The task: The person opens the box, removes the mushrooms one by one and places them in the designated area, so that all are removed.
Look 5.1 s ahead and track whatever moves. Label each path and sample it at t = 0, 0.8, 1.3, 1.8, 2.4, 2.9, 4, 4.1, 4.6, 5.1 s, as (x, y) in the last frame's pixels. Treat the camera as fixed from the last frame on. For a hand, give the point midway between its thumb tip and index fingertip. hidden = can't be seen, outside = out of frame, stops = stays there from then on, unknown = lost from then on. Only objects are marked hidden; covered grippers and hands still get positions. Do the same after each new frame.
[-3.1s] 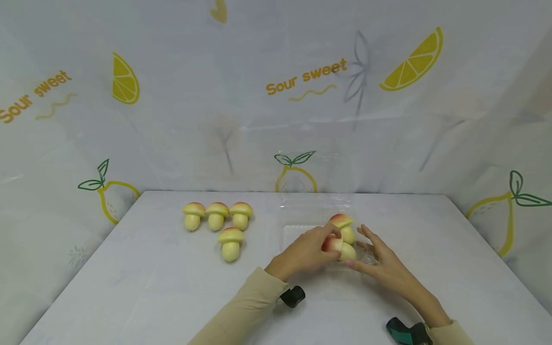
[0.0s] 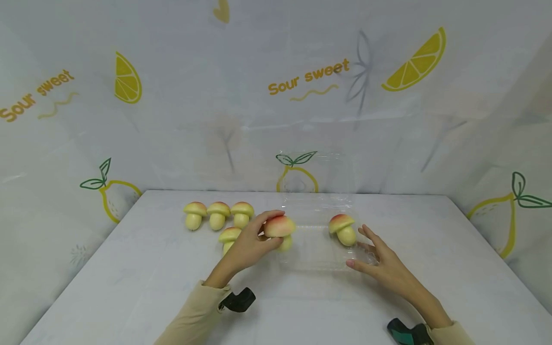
yellow toy mushroom with red-tinted cap: (280, 230) (260, 229) (245, 221) (224, 215) (211, 222) (207, 234) (209, 241) (209, 241) (204, 244) (198, 244)
left hand: (290, 226) (268, 226) (253, 219) (231, 212) (218, 217) (215, 228) (215, 234) (214, 233) (213, 223) (209, 227)

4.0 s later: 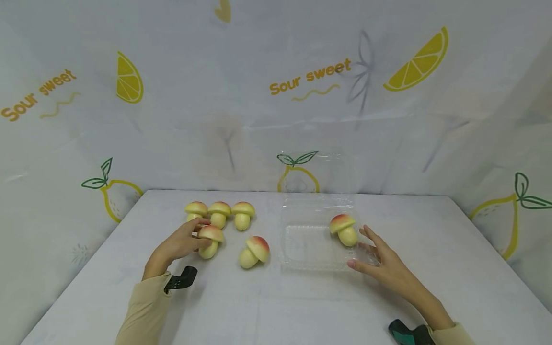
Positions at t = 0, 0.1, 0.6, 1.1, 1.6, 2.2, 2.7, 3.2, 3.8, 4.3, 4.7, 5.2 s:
yellow toy mushroom with red-tinted cap: (210, 241) (210, 240) (205, 244) (199, 245) (209, 242) (207, 238) stops
yellow toy mushroom with red-tinted cap: (255, 252) (255, 252) (255, 252) (255, 252) (255, 252) (255, 252) (255, 252) (255, 252) (259, 264) (249, 252) (245, 248) (242, 245)
left hand: (216, 234) (215, 233) (214, 222) (209, 227) (217, 236) (217, 231) (235, 232) (262, 259) (265, 263) (254, 247) (250, 242) (249, 238)

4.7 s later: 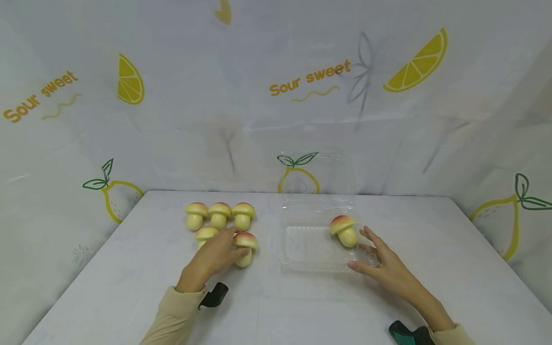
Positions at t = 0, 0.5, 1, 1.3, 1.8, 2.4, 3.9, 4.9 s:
yellow toy mushroom with red-tinted cap: (245, 248) (242, 245) (240, 241) stops
left hand: (251, 243) (250, 239) (243, 233) (240, 231) (245, 230) (267, 237) (324, 230) (345, 230)

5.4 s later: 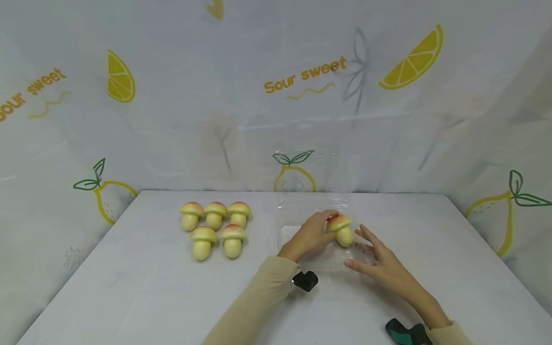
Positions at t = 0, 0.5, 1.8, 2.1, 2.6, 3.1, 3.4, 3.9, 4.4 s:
yellow toy mushroom with red-tinted cap: (341, 229) (342, 241) (328, 241) (324, 236) (315, 231) (305, 234) (292, 236) (266, 235) (232, 230)
left hand: (344, 225) (346, 236) (337, 241) (336, 235) (328, 230) (319, 233) (305, 235) (277, 234) (244, 229)

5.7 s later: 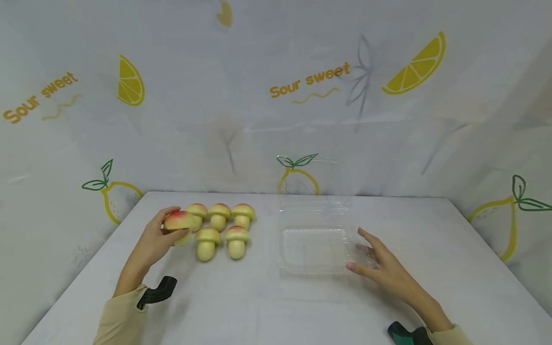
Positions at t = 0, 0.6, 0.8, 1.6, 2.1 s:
yellow toy mushroom with red-tinted cap: (179, 225) (176, 237) (178, 240) stops
left hand: (189, 219) (185, 230) stops

